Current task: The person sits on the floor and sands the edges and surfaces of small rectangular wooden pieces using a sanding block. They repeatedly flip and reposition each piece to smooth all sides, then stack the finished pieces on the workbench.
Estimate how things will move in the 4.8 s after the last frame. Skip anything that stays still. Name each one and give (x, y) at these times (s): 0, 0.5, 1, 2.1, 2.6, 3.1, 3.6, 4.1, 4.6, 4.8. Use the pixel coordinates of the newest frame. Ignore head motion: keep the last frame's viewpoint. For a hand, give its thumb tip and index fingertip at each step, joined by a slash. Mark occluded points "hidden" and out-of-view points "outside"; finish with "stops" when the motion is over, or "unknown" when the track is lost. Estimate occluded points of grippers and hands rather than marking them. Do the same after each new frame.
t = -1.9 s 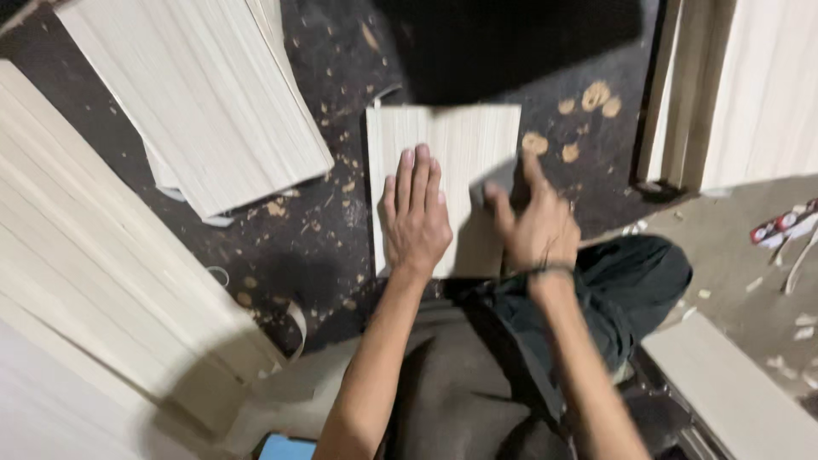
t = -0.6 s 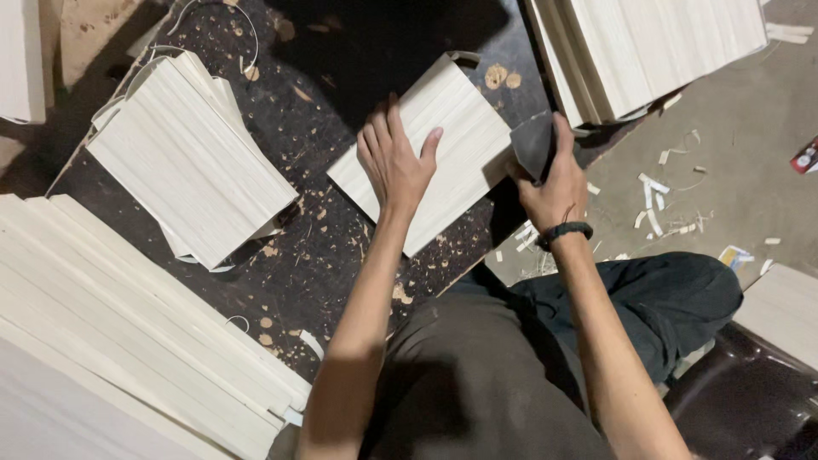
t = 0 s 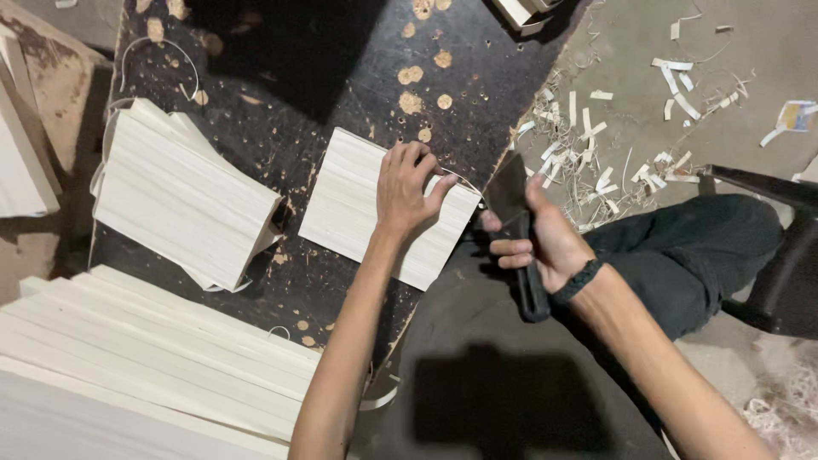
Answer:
pale wood-grain panel: (383, 208) (385, 209) (386, 211) (594, 240) (394, 212) (394, 204) (384, 202) (379, 202) (386, 208) (382, 209)
metal scraper with black handle: (515, 217) (516, 256) (575, 228) (532, 247) (491, 224) (497, 231) (504, 229) (511, 215) (388, 141) (408, 155)
left hand: (456, 178)/(436, 174) (457, 180)/(439, 177) (449, 180)/(438, 163) (634, 61)/(640, 67) (345, 128)/(336, 103) (344, 150)/(337, 136) (348, 142)/(344, 135) (348, 150)/(342, 132) (348, 141)/(344, 122) (349, 141)/(343, 120)
right hand: (531, 183)/(501, 215) (498, 209)/(487, 235) (610, 170)/(570, 193) (525, 187)/(528, 161) (480, 234)/(505, 190) (483, 238)/(513, 194) (487, 236)/(521, 191) (491, 227)/(503, 177) (384, 160)/(373, 113) (378, 170)/(372, 119)

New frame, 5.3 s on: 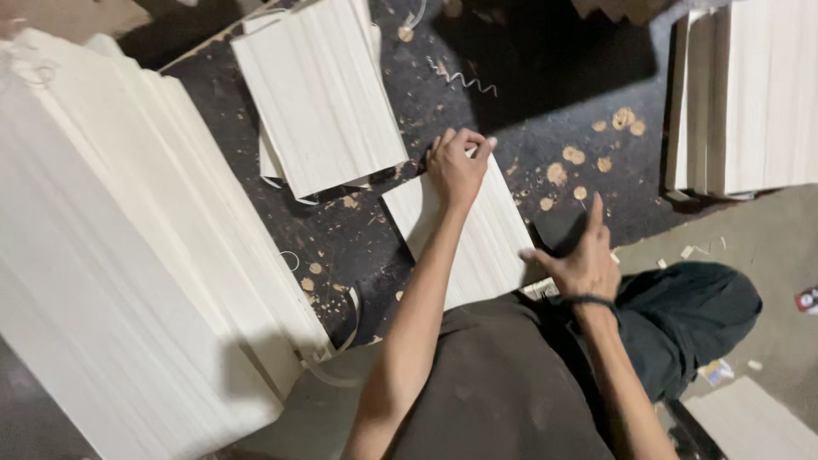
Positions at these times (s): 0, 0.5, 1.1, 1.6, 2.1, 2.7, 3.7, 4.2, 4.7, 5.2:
pale wood-grain panel: (463, 230) (480, 246) outside outside outside stops
pale wood-grain panel: (320, 96) (320, 96) (320, 96) (320, 96) (323, 90) (259, 67) (507, 229) (527, 241) (508, 215) (515, 216)
metal scraper with black handle: (562, 230) (588, 255) (569, 255) (569, 290) (549, 264) (581, 254) (608, 301) (596, 295) (614, 305) (560, 290)
left hand: (493, 141)/(480, 144) (512, 170)/(494, 150) outside outside (389, 171)/(356, 117) (251, 85)/(255, 63) (427, 154)/(441, 127) (461, 189)/(462, 153) (528, 260)/(532, 246) (546, 216)/(562, 178)
right hand: (527, 253)/(602, 197) (560, 266)/(619, 234) (545, 266)/(602, 237) (545, 294)/(600, 273) (527, 275)/(573, 233) (551, 260)/(601, 219) (578, 309)/(641, 287) (571, 304)/(626, 284) (591, 310)/(639, 290) (598, 281)/(553, 289)

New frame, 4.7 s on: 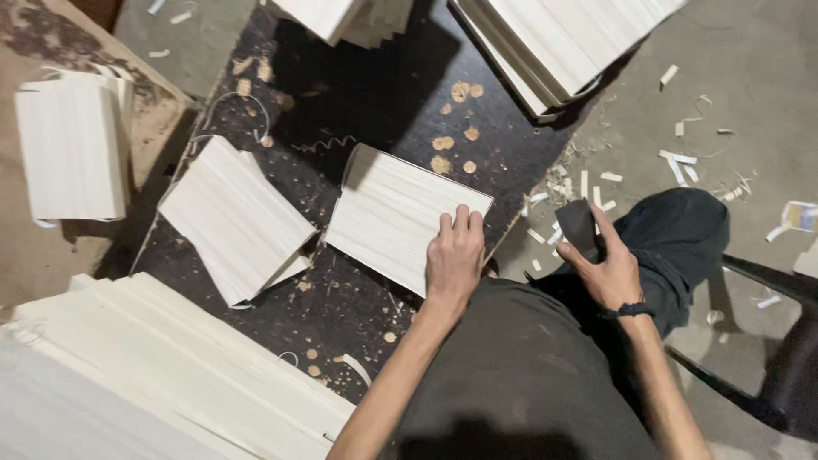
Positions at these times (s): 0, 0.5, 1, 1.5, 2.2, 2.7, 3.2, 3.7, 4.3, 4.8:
pale wood-grain panel: (404, 220) (406, 224) (408, 224) (409, 227) (394, 222) (390, 225) (371, 205) (385, 202) (382, 201) (385, 176)
metal scraper with black handle: (579, 230) (509, 249) (534, 242) (531, 239) (452, 168) (426, 198) (408, 201) (450, 166) (426, 170) (425, 129)
left hand: (475, 239)/(468, 226) (467, 193)/(458, 157) (475, 204)/(465, 167) (468, 200)/(458, 163) (498, 234)/(498, 219) (476, 272)/(484, 266) (434, 288)/(432, 289) (461, 275)/(440, 282) (459, 292)/(461, 295) (463, 349)/(456, 352)
right hand: (560, 247)/(594, 203) (536, 221)/(504, 252) (536, 212)/(521, 236) (538, 220)/(530, 245) (478, 199)/(478, 140) (449, 216)/(446, 169) (429, 222)/(430, 168) (436, 194)/(472, 148) (432, 193)/(448, 147) (440, 145)/(448, 111)

